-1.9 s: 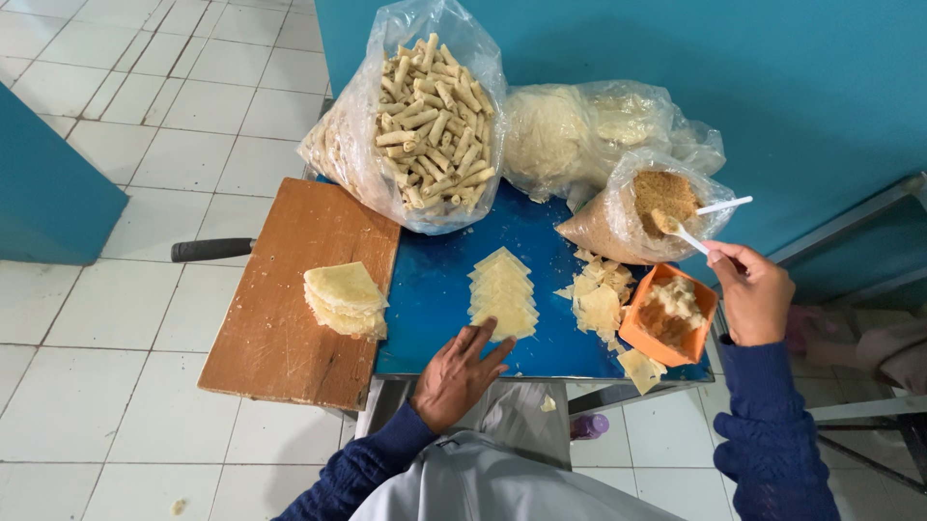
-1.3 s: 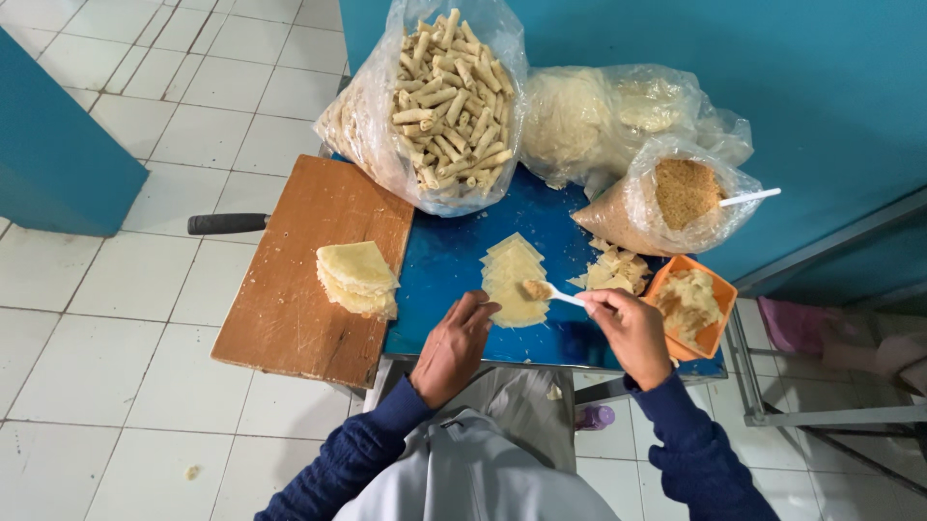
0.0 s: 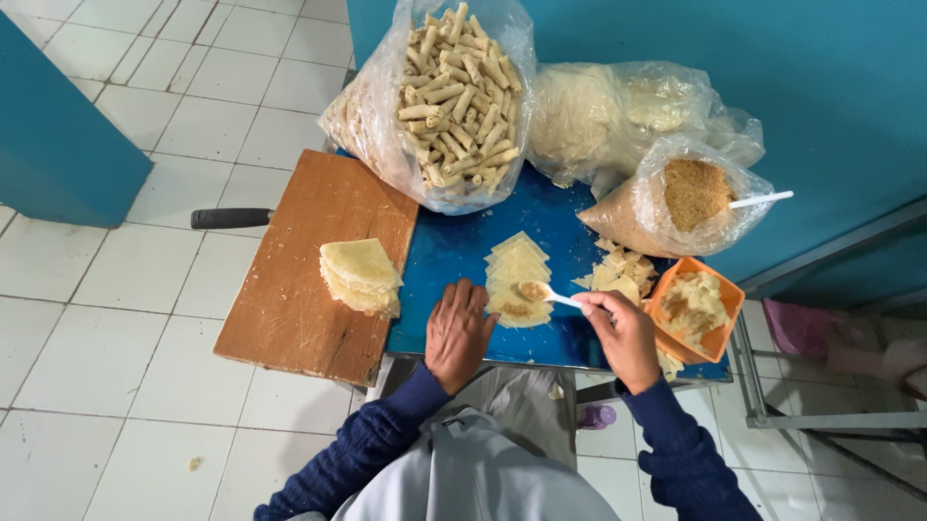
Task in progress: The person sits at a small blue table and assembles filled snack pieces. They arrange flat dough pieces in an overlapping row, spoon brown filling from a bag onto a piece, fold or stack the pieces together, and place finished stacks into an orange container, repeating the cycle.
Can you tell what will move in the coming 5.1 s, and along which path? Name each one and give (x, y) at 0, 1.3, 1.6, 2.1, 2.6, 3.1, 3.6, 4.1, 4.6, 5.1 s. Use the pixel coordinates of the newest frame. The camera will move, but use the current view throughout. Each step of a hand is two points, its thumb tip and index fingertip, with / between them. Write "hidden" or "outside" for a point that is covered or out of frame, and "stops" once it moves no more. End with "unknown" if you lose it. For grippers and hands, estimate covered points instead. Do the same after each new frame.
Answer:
white plastic spoon: (550, 295) (694, 221) stops
left hand: (496, 316)/(485, 301) (500, 316)/(499, 318) (497, 320)/(494, 317) (506, 312)/(501, 312) (501, 334)/(510, 308) (509, 329)/(513, 314) (503, 307)/(518, 302) (517, 310)/(516, 304) stops
right hand: (586, 306)/(581, 298) (555, 327)/(555, 317) (553, 331)/(543, 312) (538, 327)/(537, 309) (537, 324)/(536, 313) (542, 313)/(540, 308) (538, 308)/(534, 301) (528, 313)/(528, 303) (528, 306)/(528, 296) (540, 309)/(533, 296)

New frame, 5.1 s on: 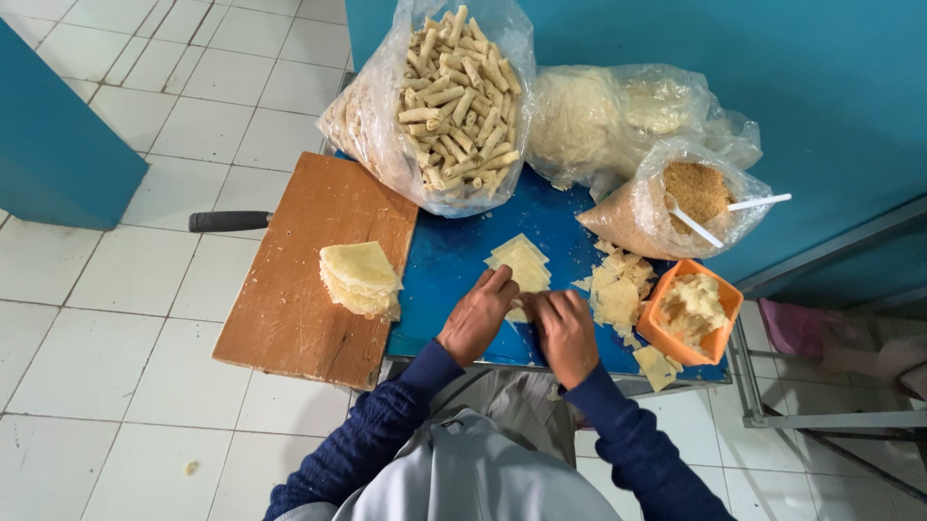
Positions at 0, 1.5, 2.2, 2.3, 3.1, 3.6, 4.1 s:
white plastic spoon: (692, 223) (692, 223) (703, 227) (697, 237) (613, 264) (542, 301) (545, 306)
left hand: (514, 304)/(514, 299) (514, 334)/(519, 308) (509, 332)/(515, 308) (509, 332)/(516, 307) (499, 322)/(503, 304) (495, 312)/(486, 301) (497, 311)/(498, 306)
right hand: (538, 311)/(531, 297) (705, 187)/(701, 174) (734, 245)/(735, 249) (729, 253)/(731, 252) (660, 291)/(648, 281) (579, 310)/(577, 304) (590, 319)/(584, 308)

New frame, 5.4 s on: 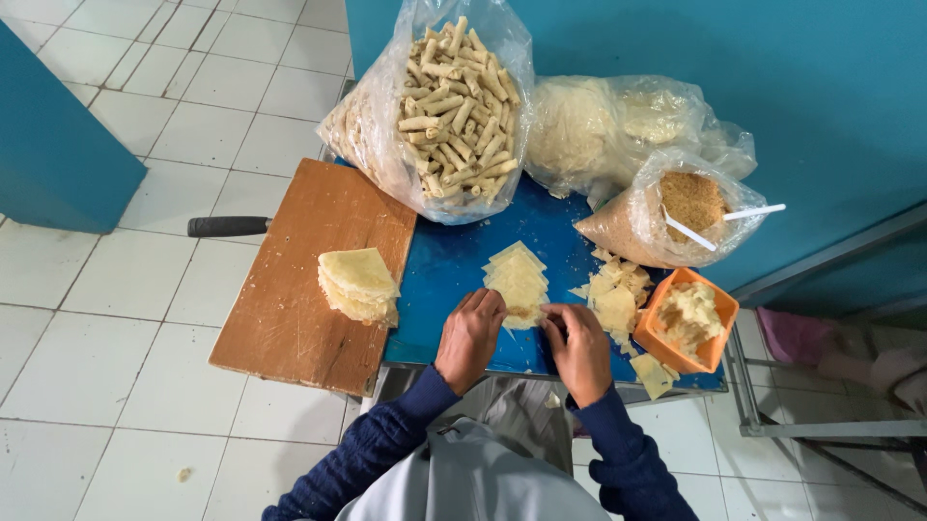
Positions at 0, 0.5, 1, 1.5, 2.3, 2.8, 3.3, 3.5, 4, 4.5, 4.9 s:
thin triangular dough wrapper: (521, 307) (518, 313) (521, 305) (518, 309) (518, 301) (515, 300) (521, 277) (545, 251) hidden hidden hidden
left hand: (503, 311)/(497, 313) (513, 322)/(507, 303) (510, 311)/(511, 305) (511, 316)/(512, 308) (509, 302)/(510, 299) (499, 327)/(507, 307) (508, 335)/(514, 316) (509, 334)/(519, 313) (510, 330)/(514, 313) (501, 327)/(504, 307) (489, 312)/(474, 298)
right hand: (546, 321)/(547, 309) (537, 324)/(532, 309) (533, 302)/(531, 297) (524, 312)/(522, 303) (523, 309)/(523, 298) (540, 310)/(521, 281) (519, 286)/(512, 258) (544, 243)/(545, 209) (703, 212)/(709, 195) (695, 236)/(698, 232) (704, 256)/(706, 252)

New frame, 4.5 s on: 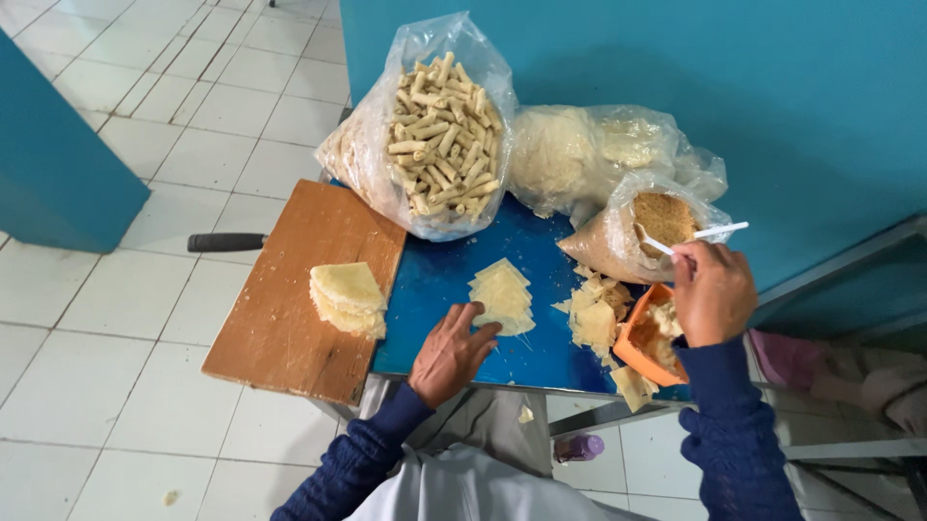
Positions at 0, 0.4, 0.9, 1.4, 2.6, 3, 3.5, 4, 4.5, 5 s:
white plastic spoon: (656, 245) (665, 262) (671, 261) (675, 260) (526, 326) (678, 255) (687, 247) stops
left hand: (492, 345)/(495, 326) (481, 330)/(466, 317) (478, 327)/(466, 314) (481, 327)/(469, 312) (476, 325)/(484, 303) (478, 322)/(487, 297) (478, 316)/(481, 294) (492, 316)/(496, 293) (505, 330)/(502, 300) (505, 340)/(506, 308)
right hand: (679, 256)/(682, 252) (689, 276)/(691, 272) (702, 279)/(702, 274) (709, 288)/(704, 280) (564, 342)/(557, 330) (710, 296)/(706, 290) (522, 296)/(496, 290) (540, 320)/(543, 314) (533, 321)/(537, 321) (521, 331)/(515, 320)

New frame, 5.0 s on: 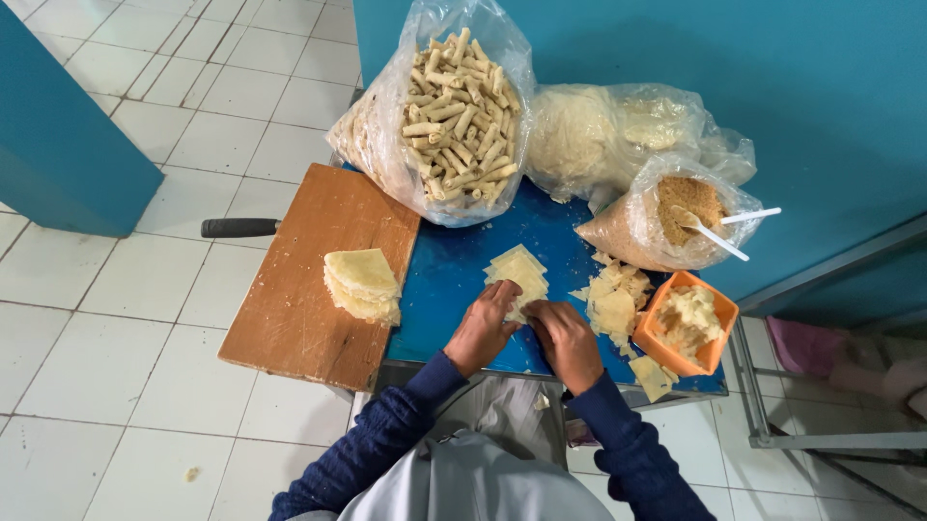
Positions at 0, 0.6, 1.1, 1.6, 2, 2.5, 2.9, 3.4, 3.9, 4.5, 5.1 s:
thin triangular dough wrapper: (520, 308) (521, 301) (519, 301) (518, 297) (520, 297) (518, 296) (520, 294) (516, 296) (517, 296) (533, 274) (525, 271)
left hand: (518, 326)/(519, 294) (514, 299)/(515, 296) (513, 302)/(511, 301) (515, 294)/(514, 294) (512, 302)/(518, 290) (509, 296)/(515, 290) (502, 297)/(516, 286) (492, 320)/(510, 304) (493, 322)/(510, 303) (500, 325)/(517, 306) (509, 328)/(520, 308)
right hand: (535, 317)/(528, 307) (529, 301)/(529, 293) (525, 309)/(525, 299) (526, 300)/(526, 293) (527, 299)/(526, 292) (537, 305)/(529, 292) (541, 307)/(528, 291) (541, 308)/(525, 291) (544, 309)/(527, 290) (541, 280)/(523, 251) (523, 272)/(517, 262)

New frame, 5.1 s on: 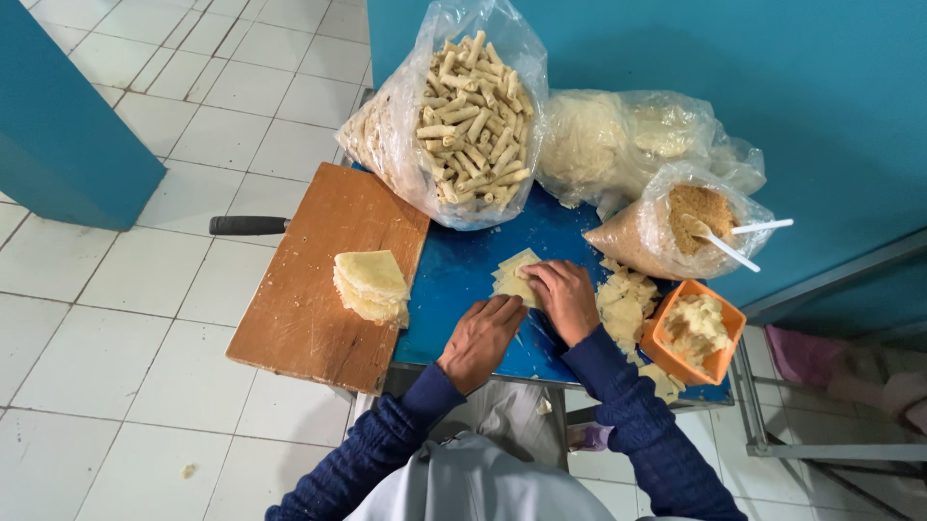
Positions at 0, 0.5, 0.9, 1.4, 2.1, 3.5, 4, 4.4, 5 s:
white plastic spoon: (720, 243) (720, 243) (709, 238) (706, 244) (694, 252) (542, 297) (704, 245) (694, 238) (694, 238)
thin triangular dough wrapper: (529, 275) (558, 170) hidden hidden hidden hidden hidden hidden hidden
left hand: (511, 331)/(523, 311) (520, 337)/(524, 313) (517, 337)/(523, 314) (514, 332)/(519, 315) (505, 306)/(490, 286) (505, 297)/(499, 295) (514, 293)/(507, 284) (517, 310)/(515, 283) (518, 303)/(522, 286)
right hand: (526, 276)/(520, 265) (590, 190)/(577, 168) (720, 234)/(723, 220) (719, 259)/(729, 248) (716, 266)/(715, 266) (569, 306)/(565, 298) (716, 259)/(716, 264) (561, 302)/(560, 292) (545, 305)/(539, 286)

